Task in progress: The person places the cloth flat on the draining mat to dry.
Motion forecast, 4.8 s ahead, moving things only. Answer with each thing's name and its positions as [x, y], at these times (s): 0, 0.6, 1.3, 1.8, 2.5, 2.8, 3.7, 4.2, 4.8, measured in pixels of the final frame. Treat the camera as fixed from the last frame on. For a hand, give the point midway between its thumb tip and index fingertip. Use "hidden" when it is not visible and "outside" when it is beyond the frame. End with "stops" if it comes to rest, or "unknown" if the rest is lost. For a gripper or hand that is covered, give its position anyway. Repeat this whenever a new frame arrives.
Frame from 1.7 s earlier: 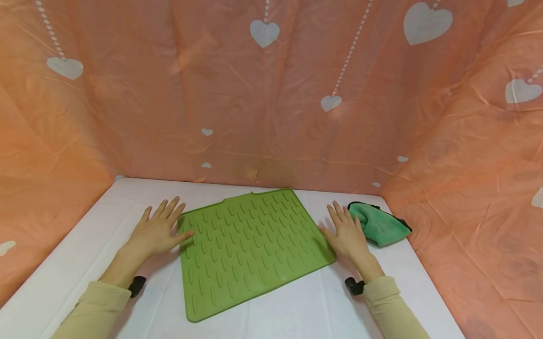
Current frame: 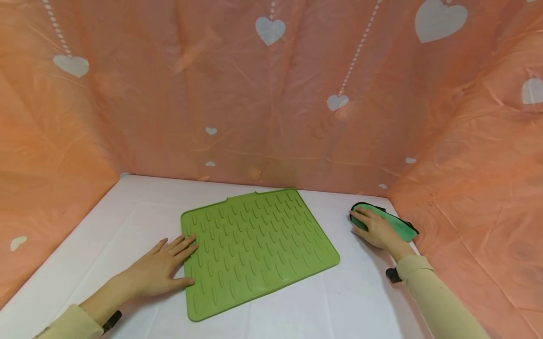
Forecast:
green cloth with black trim: [388, 222] [387, 221] [386, 229] [370, 225] [325, 223] [298, 228] [262, 246] [261, 247] [265, 244]
right hand: [348, 221] [349, 221] [356, 213] [359, 195] [315, 174] [287, 176] [229, 216] [224, 238] [254, 212]

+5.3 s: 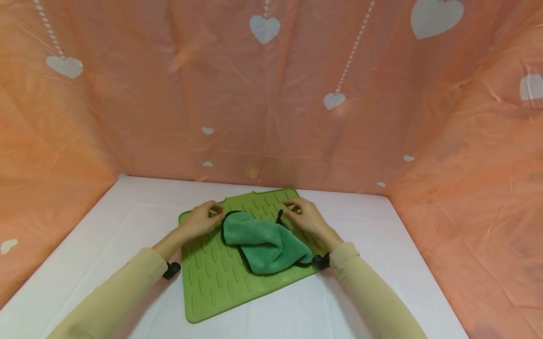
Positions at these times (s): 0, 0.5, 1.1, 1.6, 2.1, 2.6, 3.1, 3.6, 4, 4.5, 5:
green cloth with black trim: [264, 244] [264, 243] [263, 243] [262, 238] [256, 228] [256, 229] [256, 230] [257, 231] [257, 230] [252, 226] [249, 223]
left hand: [221, 211] [227, 212] [227, 216] [216, 208] [205, 207] [206, 212] [201, 218] [207, 226] [207, 224] [200, 221] [194, 217]
right hand: [280, 207] [275, 213] [276, 209] [280, 197] [292, 184] [291, 193] [295, 210] [289, 221] [292, 217] [289, 207] [282, 207]

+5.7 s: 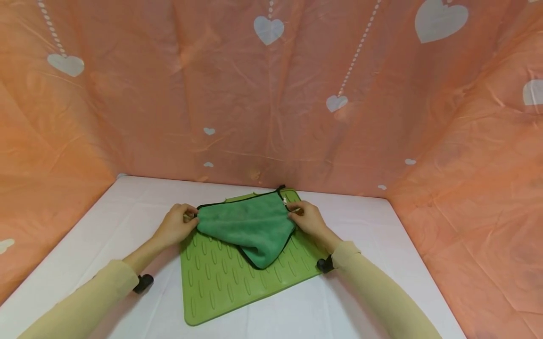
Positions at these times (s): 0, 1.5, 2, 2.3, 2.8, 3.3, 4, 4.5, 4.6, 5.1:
left hand: [195, 217] [241, 250] [241, 249] [238, 247] [234, 258] [235, 277] [222, 253] [233, 251] stops
right hand: [285, 211] [268, 249] [269, 248] [272, 241] [272, 236] [267, 242] [291, 227] [287, 223] stops

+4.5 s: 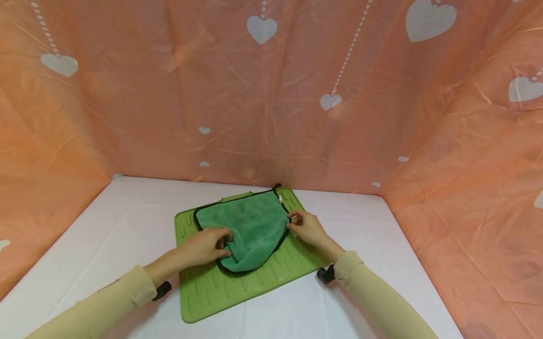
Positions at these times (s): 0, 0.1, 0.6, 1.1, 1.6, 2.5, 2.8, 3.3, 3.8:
green cloth with black trim: [244, 229] [244, 229] [245, 229] [246, 230] [245, 235] [244, 234] [246, 234] [251, 242] [251, 244]
left hand: [229, 250] [229, 249] [227, 248] [212, 260] [213, 274] [208, 283] [210, 277] [219, 300] [220, 292]
right hand: [283, 221] [283, 222] [283, 220] [293, 219] [293, 226] [282, 251] [293, 249] [311, 257] [304, 251]

